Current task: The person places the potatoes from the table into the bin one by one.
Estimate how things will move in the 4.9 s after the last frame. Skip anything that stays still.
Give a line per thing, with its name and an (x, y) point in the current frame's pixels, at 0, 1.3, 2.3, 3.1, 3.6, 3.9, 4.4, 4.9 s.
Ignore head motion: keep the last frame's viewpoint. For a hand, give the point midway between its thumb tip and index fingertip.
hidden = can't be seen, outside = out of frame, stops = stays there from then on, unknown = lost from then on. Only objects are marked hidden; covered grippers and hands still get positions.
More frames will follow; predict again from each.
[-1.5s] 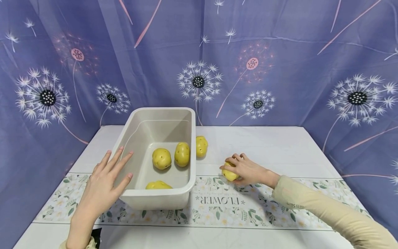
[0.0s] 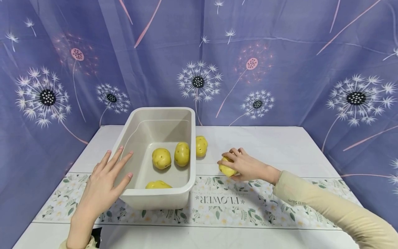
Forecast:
yellow potato: (228, 166) (223, 159) (220, 152) (214, 148) (208, 145) (207, 142) (204, 135) (199, 130)
right hand: (226, 172) (222, 163) (217, 157) (211, 152) (205, 150) (205, 148) (202, 140) (196, 135)

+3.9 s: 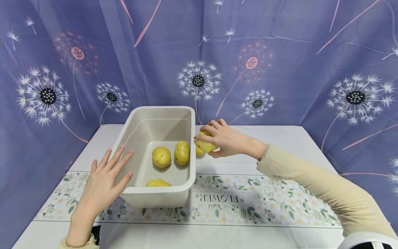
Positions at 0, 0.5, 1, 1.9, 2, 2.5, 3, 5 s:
yellow potato: (207, 141) (204, 134) (199, 128) (183, 125) (182, 125) (178, 122) (172, 119) (164, 117)
right hand: (204, 146) (202, 139) (196, 134) (180, 130) (179, 129) (175, 126) (169, 123) (160, 119)

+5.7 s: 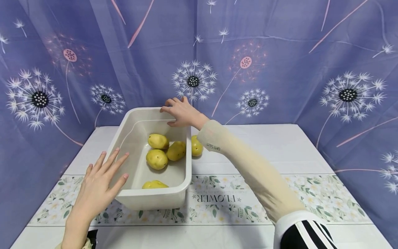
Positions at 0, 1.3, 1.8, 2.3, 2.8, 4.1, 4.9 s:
right hand: (166, 118) (182, 122) (185, 123) (188, 125) (191, 126) (197, 130) (198, 136)

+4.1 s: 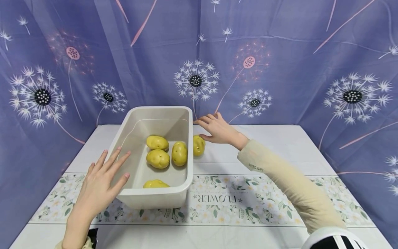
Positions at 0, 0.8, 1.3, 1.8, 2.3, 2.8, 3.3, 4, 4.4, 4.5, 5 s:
right hand: (199, 130) (200, 136) (198, 139) (198, 141) (196, 145) (194, 147) (193, 148) (195, 150) (196, 151) stops

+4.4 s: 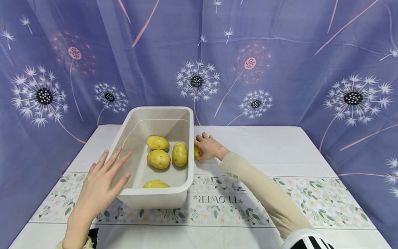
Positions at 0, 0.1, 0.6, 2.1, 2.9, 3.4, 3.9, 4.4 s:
yellow potato: (198, 149) (198, 150) (199, 151) (204, 151) (210, 153) (212, 152) (212, 150) (211, 147)
right hand: (197, 152) (197, 152) (198, 153) (203, 154) (210, 155) (210, 155) (210, 153) (208, 151)

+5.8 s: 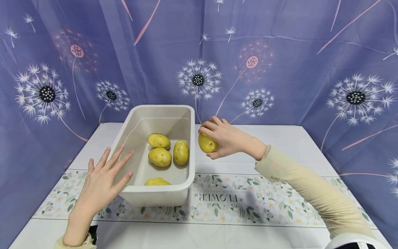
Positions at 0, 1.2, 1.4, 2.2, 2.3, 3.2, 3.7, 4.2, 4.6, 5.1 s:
yellow potato: (208, 141) (192, 139) (190, 137) (181, 126) (181, 126) (176, 119) (175, 117) stops
right hand: (205, 145) (189, 141) (186, 139) (179, 129) (178, 128) (174, 120) (173, 118) stops

